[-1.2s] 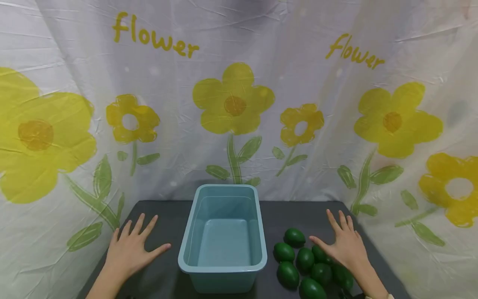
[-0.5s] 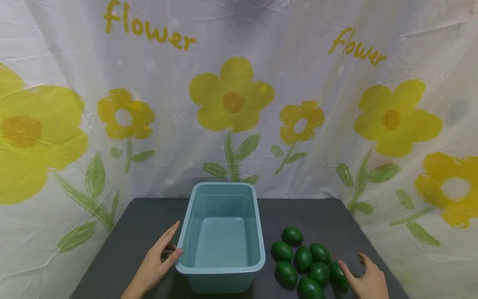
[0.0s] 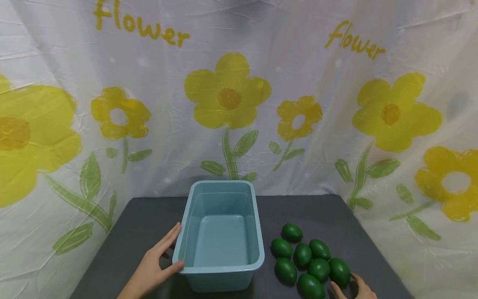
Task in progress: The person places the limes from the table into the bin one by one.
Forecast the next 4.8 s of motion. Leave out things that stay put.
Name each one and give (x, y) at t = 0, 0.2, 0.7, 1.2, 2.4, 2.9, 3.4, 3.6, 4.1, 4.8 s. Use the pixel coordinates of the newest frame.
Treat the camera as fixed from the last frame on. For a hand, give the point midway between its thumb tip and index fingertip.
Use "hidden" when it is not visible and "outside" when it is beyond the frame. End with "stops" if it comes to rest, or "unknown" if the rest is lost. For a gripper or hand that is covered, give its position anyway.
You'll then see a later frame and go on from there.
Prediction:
green lime: (340, 272) (340, 272) (339, 270) (339, 270) hidden (329, 243) (316, 239) (312, 238) (303, 236) (285, 225)
right hand: (340, 280) (341, 279) (336, 270) (337, 269) unknown

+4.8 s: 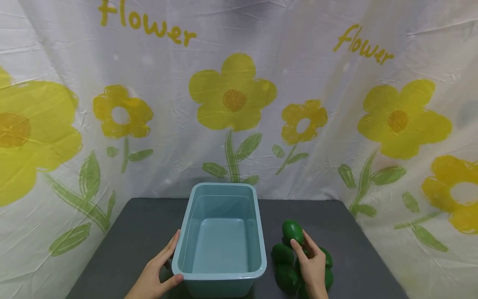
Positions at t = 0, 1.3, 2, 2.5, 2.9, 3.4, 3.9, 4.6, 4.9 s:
green lime: (293, 233) (258, 218) (218, 249) stops
right hand: (293, 231) (256, 217) (255, 217) (271, 215) (288, 215) (305, 223) (315, 238) (315, 255) (316, 256)

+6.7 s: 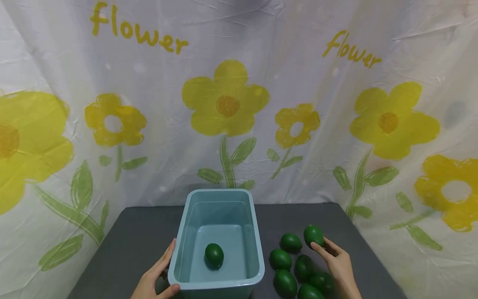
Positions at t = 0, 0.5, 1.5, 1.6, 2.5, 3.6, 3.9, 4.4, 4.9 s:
green lime: (314, 237) (303, 229) (263, 223) (260, 223) (248, 221) (216, 226) stops
right hand: (311, 236) (300, 229) (260, 223) (257, 223) (246, 220) (265, 224) (274, 226) (294, 236) (310, 249)

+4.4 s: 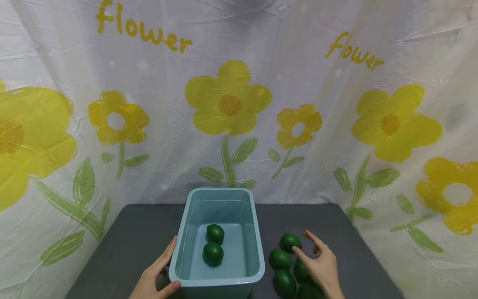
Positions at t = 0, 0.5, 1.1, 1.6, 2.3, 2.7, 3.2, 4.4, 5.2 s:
green lime: (322, 283) (322, 283) (322, 283) (322, 283) (322, 283) (321, 282) (321, 280) (329, 250) (311, 234)
right hand: (294, 236) (310, 249) (317, 263) (315, 273) (319, 286) (317, 284) (318, 283) (327, 254) (308, 236)

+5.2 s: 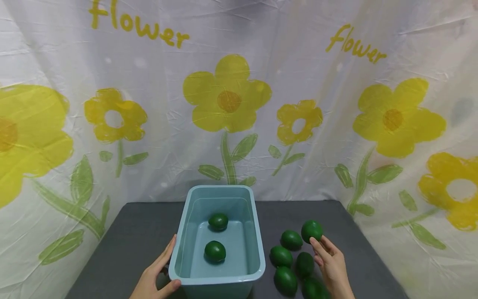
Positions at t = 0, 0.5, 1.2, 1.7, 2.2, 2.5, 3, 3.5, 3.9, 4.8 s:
green lime: (312, 232) (294, 224) (265, 218) (253, 217) (247, 216) (242, 212) (211, 254) stops
right hand: (309, 234) (289, 225) (261, 220) (250, 218) (245, 216) (242, 214) (246, 212) (262, 212) (275, 216) (300, 235)

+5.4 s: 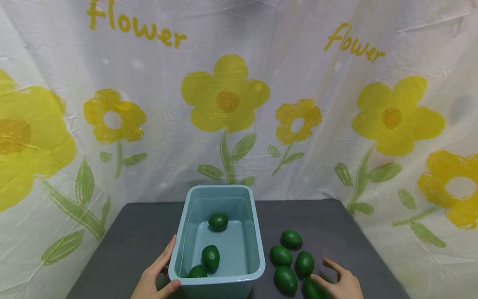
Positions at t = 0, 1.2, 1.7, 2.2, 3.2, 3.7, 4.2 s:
green lime: (314, 289) hidden (320, 271) (325, 260) (305, 238) (289, 231) (277, 223)

